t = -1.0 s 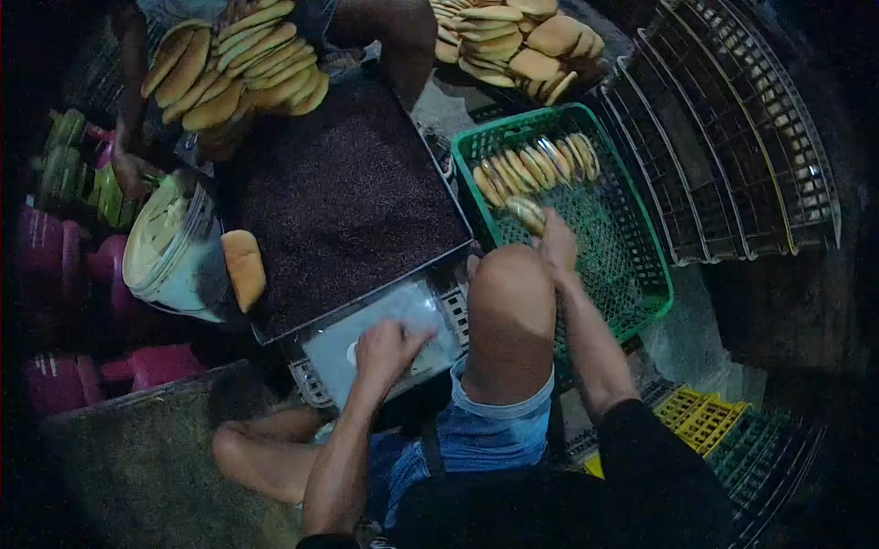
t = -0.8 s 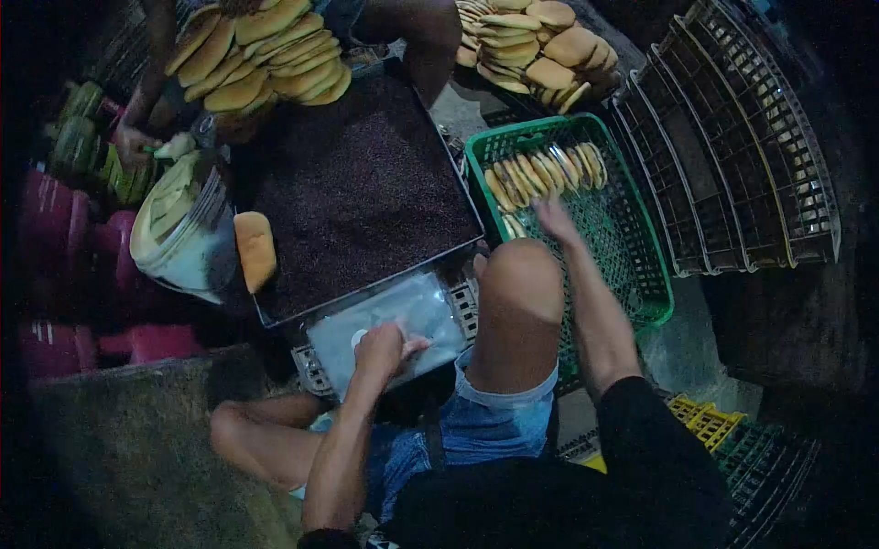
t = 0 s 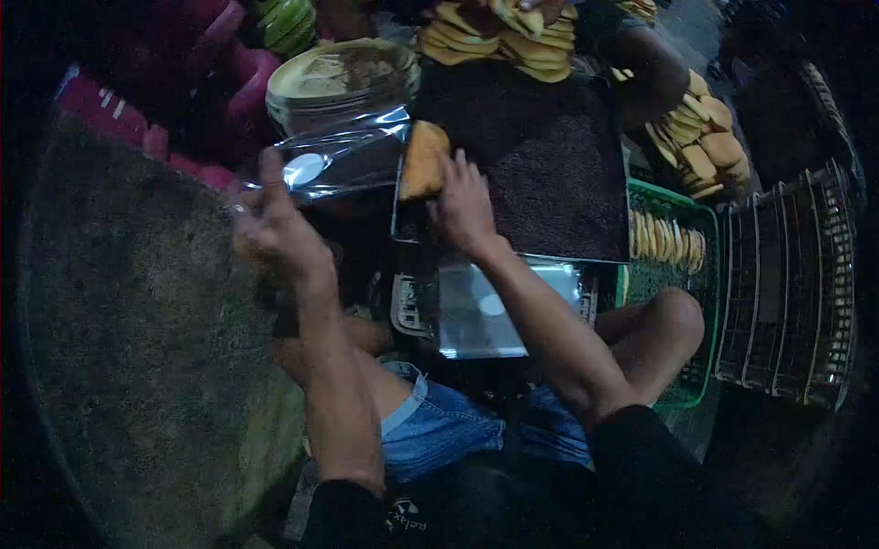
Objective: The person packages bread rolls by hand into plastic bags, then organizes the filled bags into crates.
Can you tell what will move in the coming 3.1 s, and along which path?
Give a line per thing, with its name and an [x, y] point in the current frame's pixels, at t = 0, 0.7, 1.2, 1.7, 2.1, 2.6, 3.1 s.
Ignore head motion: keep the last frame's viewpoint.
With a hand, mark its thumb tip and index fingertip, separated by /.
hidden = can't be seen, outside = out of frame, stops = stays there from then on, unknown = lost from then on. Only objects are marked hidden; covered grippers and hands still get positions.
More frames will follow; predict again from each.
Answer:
smooth golden filled bread roll: [423, 159] [593, 182] [558, 170] [665, 269] [661, 274] [653, 285] [653, 285]
clear plastic bag with white label: [334, 156] [553, 181] [586, 177] [668, 269] [663, 274] [653, 285] [653, 285]
clear plastic bag with white label: [497, 309] [497, 309] [497, 309] [497, 309] [522, 299] [394, 151] [369, 149]
browned filled bread roll: hidden hidden [436, 155] [436, 155] [436, 155] [436, 155] [534, 183]
left hand: [281, 155]/[298, 174] [459, 175]/[470, 160] [555, 177]/[554, 162] [606, 294]/[571, 290] [589, 305]/[566, 309] [330, 129]/[343, 138] [285, 163]/[313, 141]
right hand: [437, 194]/[446, 160] [667, 191]/[636, 177] [656, 234]/[712, 189] [666, 286]/[685, 265] [643, 266]/[643, 245] [499, 183]/[523, 162] [563, 192]/[563, 178]

